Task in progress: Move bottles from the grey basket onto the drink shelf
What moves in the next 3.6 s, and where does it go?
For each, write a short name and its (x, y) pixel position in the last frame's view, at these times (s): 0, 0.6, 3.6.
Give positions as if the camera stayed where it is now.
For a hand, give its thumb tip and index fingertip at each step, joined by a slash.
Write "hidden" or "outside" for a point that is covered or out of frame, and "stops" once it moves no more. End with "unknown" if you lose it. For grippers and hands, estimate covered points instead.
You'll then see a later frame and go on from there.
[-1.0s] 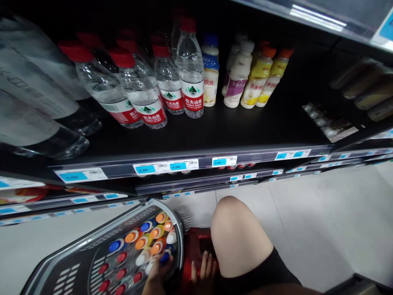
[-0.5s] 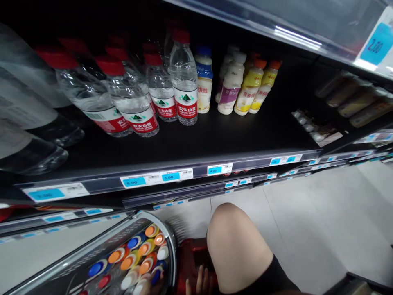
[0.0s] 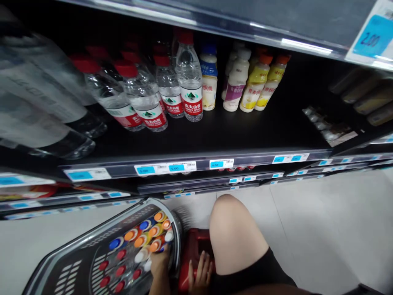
blue-capped cream drink bottle: (163, 248) (152, 256) (212, 99)
left hand: (166, 243)/(164, 247) (149, 263)/(142, 259) (194, 263)/(194, 260)

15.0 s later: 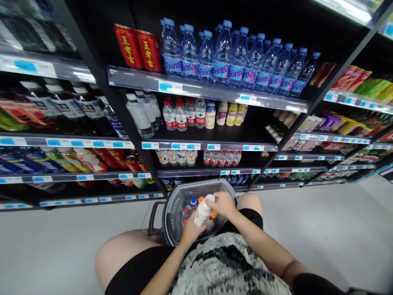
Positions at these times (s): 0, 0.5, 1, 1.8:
white-capped milky drink bottle: (204, 211) (204, 213) (210, 211) (216, 211)
left hand: (208, 223)/(202, 210) (214, 234)/(211, 226) (212, 234)/(201, 215) (198, 226)/(194, 213)
right hand: (205, 202)/(215, 206) (204, 225)/(205, 218) (211, 201)/(203, 206) (215, 202)/(211, 208)

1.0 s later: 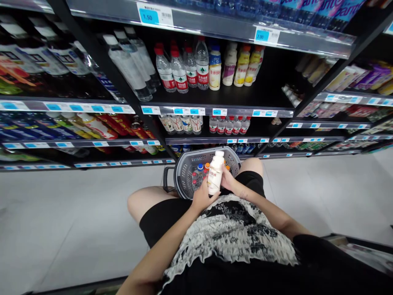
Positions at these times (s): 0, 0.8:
left hand: (218, 191)/(208, 176) (205, 185)/(201, 175)

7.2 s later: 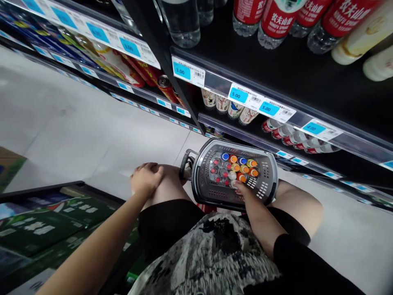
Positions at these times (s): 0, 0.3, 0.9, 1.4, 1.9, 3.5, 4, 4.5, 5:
white-capped milky drink bottle: (235, 184) (235, 185) (235, 189) (251, 195) outside (305, 269) outside outside hidden
left hand: (162, 167)/(158, 165) (162, 167)/(157, 165) (161, 176)/(155, 173) (170, 173)/(162, 171) (166, 173)/(157, 172) (167, 175)/(156, 173) (166, 175)/(156, 173) (160, 179)/(155, 171) (162, 176)/(155, 171)

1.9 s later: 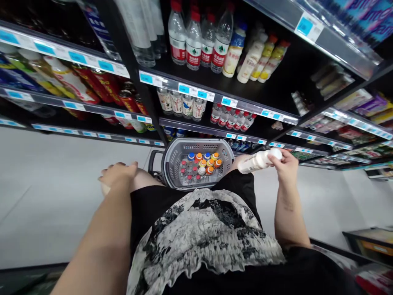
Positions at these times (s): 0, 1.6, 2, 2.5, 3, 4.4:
white-capped milky drink bottle: (259, 161) (247, 173) (249, 170) (266, 82) hidden (247, 71)
right hand: (267, 156)/(271, 151) (261, 157)/(263, 160) (264, 145)/(266, 147) (281, 56)/(276, 68) unknown

